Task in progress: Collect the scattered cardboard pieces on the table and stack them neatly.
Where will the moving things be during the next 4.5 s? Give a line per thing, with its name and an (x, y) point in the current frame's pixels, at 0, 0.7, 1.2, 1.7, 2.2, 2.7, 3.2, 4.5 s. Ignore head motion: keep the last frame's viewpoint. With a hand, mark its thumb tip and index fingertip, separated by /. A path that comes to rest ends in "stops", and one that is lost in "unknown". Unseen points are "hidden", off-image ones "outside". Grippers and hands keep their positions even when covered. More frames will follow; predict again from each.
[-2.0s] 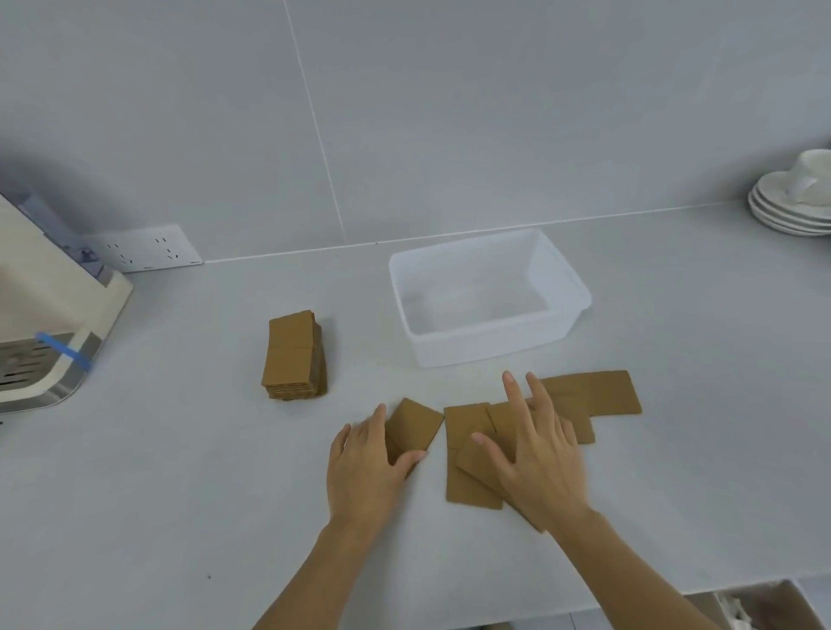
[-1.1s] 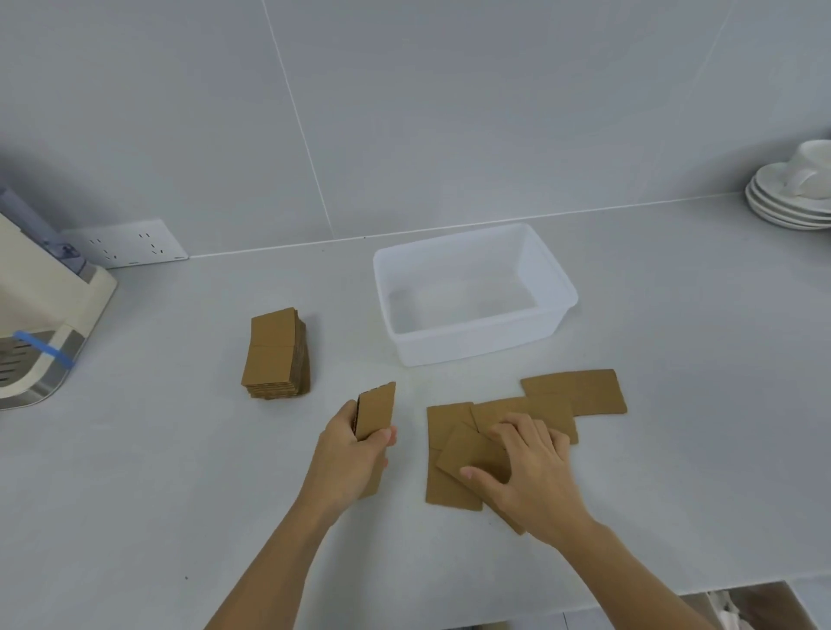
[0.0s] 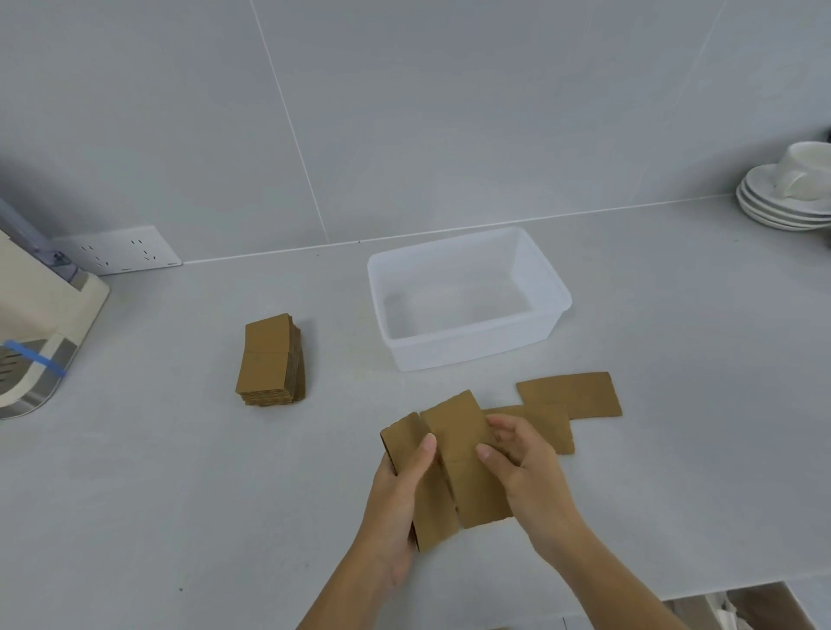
brown cardboard piece: (467, 457) (388, 468) (347, 459) hidden hidden hidden hidden hidden
brown cardboard piece: hidden (447, 446) (449, 438) (408, 422) (406, 438) (430, 432) (452, 433) hidden
brown cardboard piece: (535, 427) (535, 427) (535, 427) (535, 427) (535, 427) (522, 413) (514, 397) (494, 428)
left hand: (439, 434)/(445, 431) (379, 432)/(406, 437) (339, 423)/(363, 422) (359, 408)/(406, 416) (416, 419)/(434, 414) (439, 410)/(450, 404) (457, 394)/(476, 406) (495, 407)/(496, 405)
right hand: (478, 442)/(478, 418) (435, 450)/(474, 431) (437, 500)/(468, 445) (397, 464)/(422, 414) (419, 441)/(431, 427) (509, 430)/(529, 382) (496, 400)/(530, 395) (576, 419)/(561, 367)

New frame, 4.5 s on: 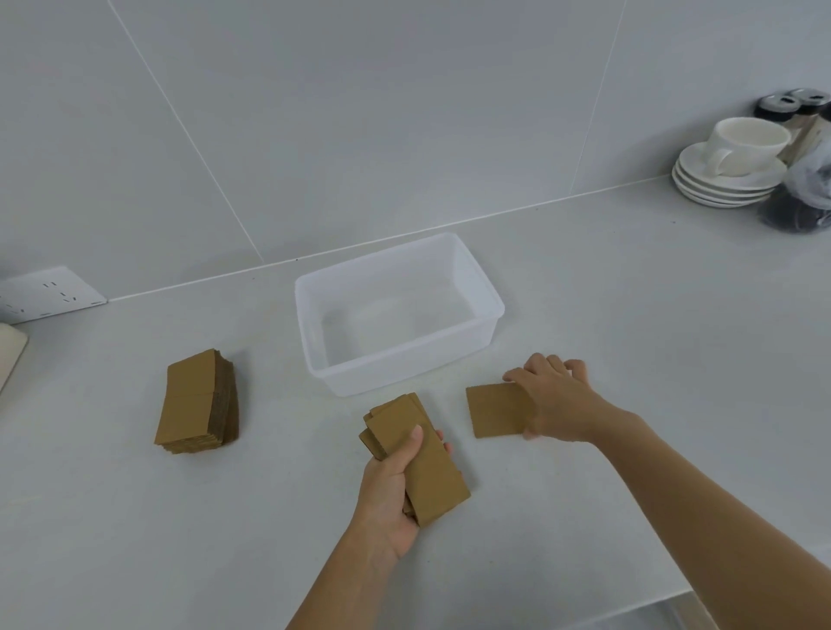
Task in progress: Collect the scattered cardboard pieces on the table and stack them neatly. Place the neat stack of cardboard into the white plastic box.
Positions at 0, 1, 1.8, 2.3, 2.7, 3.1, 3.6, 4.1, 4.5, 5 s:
brown cardboard piece: (509, 408) (413, 443) (294, 441) hidden hidden hidden hidden hidden hidden hidden
stack of brown cardboard pieces: (196, 401) (196, 401) (196, 401) (212, 399) (211, 391) (219, 397) (233, 398) (219, 397) (212, 408) (209, 435)
left hand: (428, 430)/(433, 426) (404, 427)/(421, 422) (305, 426)/(281, 432) (161, 387)/(151, 365) (164, 374)/(171, 356) (173, 383)/(180, 365) (173, 371)/(195, 392) (188, 364)/(199, 381) (168, 390)/(199, 384) (175, 467)/(162, 381)
right hand: (519, 429)/(503, 375) (415, 436)/(414, 424) (310, 450)/(301, 426) (173, 395)/(180, 372) (163, 377)/(179, 369) (173, 386)/(201, 372) (181, 381)/(237, 381) (149, 391)/(195, 395) (142, 410)/(195, 378) (189, 452)/(180, 403)

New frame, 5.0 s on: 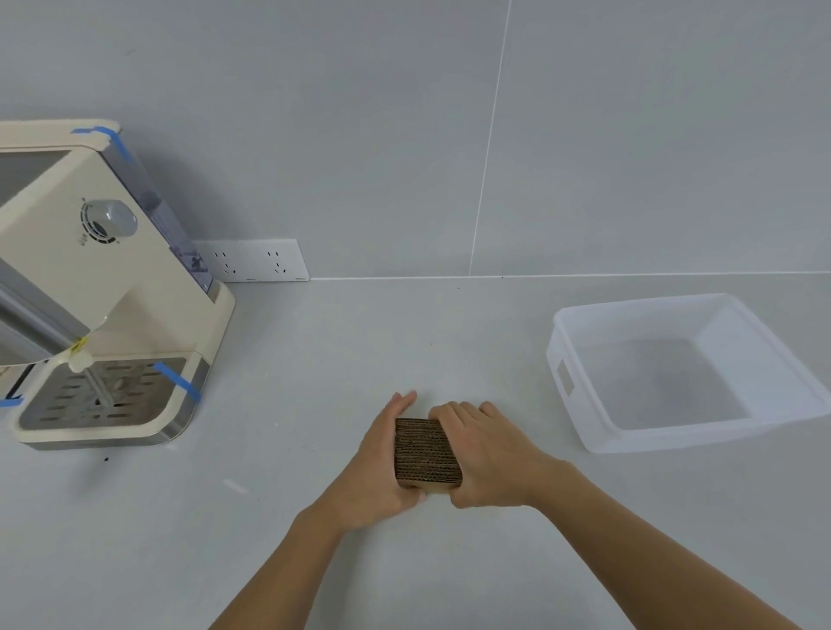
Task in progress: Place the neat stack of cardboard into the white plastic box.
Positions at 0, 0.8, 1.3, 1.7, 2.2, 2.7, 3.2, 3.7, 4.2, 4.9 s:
stack of brown cardboard pieces: (427, 453) (462, 448) (471, 444) (467, 448) (468, 449) (468, 451) (467, 448) (505, 411) (614, 365) (722, 344)
left hand: (435, 493)/(417, 392) (436, 493)/(429, 422) (435, 425)/(432, 388) (435, 435)/(437, 411) (451, 438)/(430, 400) (441, 490)/(425, 424) (441, 491)/(422, 425) (464, 436)/(447, 378) (577, 356)/(529, 305) (676, 316)/(650, 310)
right hand: (446, 479)/(431, 420) (489, 491)/(488, 415) (483, 457)/(499, 398) (483, 446)/(495, 410) (478, 485)/(495, 408) (499, 490)/(494, 413) (500, 490)/(489, 421) (542, 465)/(527, 390) (645, 440)/(608, 364) (738, 378)/(681, 371)

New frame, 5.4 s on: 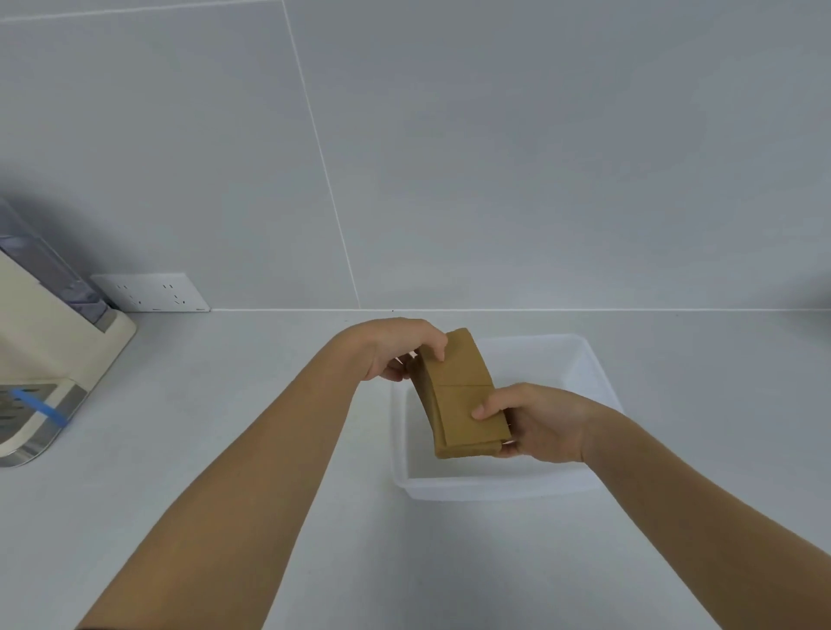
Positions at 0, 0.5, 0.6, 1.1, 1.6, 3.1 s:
stack of brown cardboard pieces: (458, 395) (450, 417) (448, 422) (437, 432) (432, 423) (430, 422)
left hand: (442, 357)/(441, 358) (449, 379)/(446, 378) (444, 384)/(441, 383) (433, 389)/(433, 383) (438, 380)/(442, 354) (396, 376)/(390, 369)
right hand: (472, 421)/(452, 412) (460, 448)/(442, 439) (457, 452)/(437, 441) (440, 453)/(428, 441) (434, 441)/(425, 429) (429, 439)/(430, 404)

